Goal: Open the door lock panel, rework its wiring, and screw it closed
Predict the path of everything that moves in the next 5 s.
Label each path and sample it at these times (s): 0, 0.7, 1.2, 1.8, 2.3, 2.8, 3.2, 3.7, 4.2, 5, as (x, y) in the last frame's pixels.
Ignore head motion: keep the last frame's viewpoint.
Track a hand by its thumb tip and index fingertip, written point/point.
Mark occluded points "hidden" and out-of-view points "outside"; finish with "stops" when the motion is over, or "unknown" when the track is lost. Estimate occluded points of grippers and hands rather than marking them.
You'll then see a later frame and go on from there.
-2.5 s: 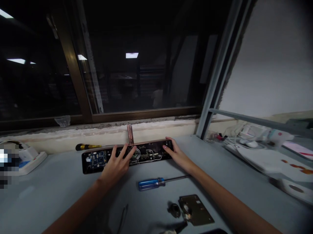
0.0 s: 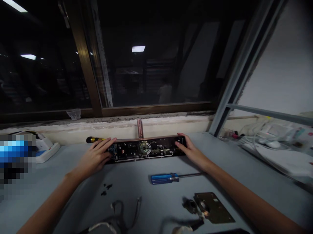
short gray connector cable: (128, 160) (127, 158) (127, 166) (141, 198) (135, 191) stops
long white connector cable: (150, 157) (150, 157) (150, 157) (150, 157) (150, 157) (147, 158) (146, 157) (145, 157) (145, 157) (145, 164)
left hand: (110, 157)/(110, 159) (109, 156)/(112, 157) (110, 163)/(112, 166) (111, 204)/(114, 213) (110, 172)/(111, 177) (112, 157)/(112, 162) (117, 157)/(113, 162) (116, 156)/(113, 161) (115, 156)/(114, 161) (114, 170)/(110, 179)

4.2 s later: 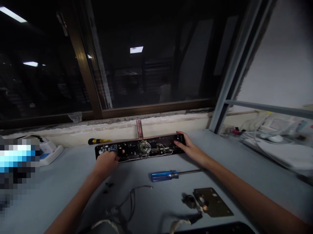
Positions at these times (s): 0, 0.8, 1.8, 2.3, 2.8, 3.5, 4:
long white connector cable: (147, 157) (146, 163) (151, 172) (148, 173) stops
left hand: (117, 156)/(115, 161) (116, 170)/(112, 178) (114, 190)/(129, 192) (77, 157)/(83, 153) (84, 161)/(89, 156) stops
right hand: (175, 140)/(176, 133) (175, 141)/(176, 133) (175, 141)/(176, 133) (194, 136)/(192, 134) unknown

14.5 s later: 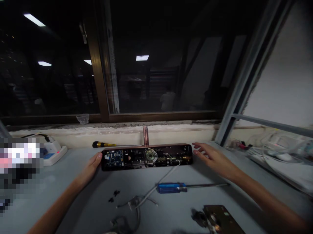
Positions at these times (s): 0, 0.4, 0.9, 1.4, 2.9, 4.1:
long white connector cable: (159, 182) (158, 185) (153, 176) (151, 169) stops
left hand: (103, 152)/(108, 153) (130, 206)/(134, 209) (125, 183)/(128, 190) (121, 164)/(124, 168) (119, 164)/(122, 170) (119, 164)/(122, 165)
right hand: (194, 150)/(191, 145) (177, 180)/(171, 183) (182, 173)/(176, 175) (186, 167)/(179, 168) (176, 139)/(172, 140) (119, 144)/(126, 149)

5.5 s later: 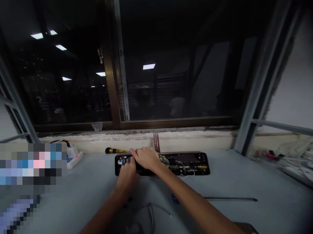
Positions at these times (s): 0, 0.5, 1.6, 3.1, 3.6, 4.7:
left hand: (131, 169)/(134, 162) (130, 168)/(132, 168) (132, 169)/(132, 170) (131, 168)/(131, 171) (131, 168)/(132, 169) (127, 173)/(129, 181)
right hand: (131, 150)/(138, 156) (131, 150)/(137, 155) (131, 150)/(137, 155) (134, 157)/(136, 153) (133, 156)/(137, 153) (132, 151)/(137, 154)

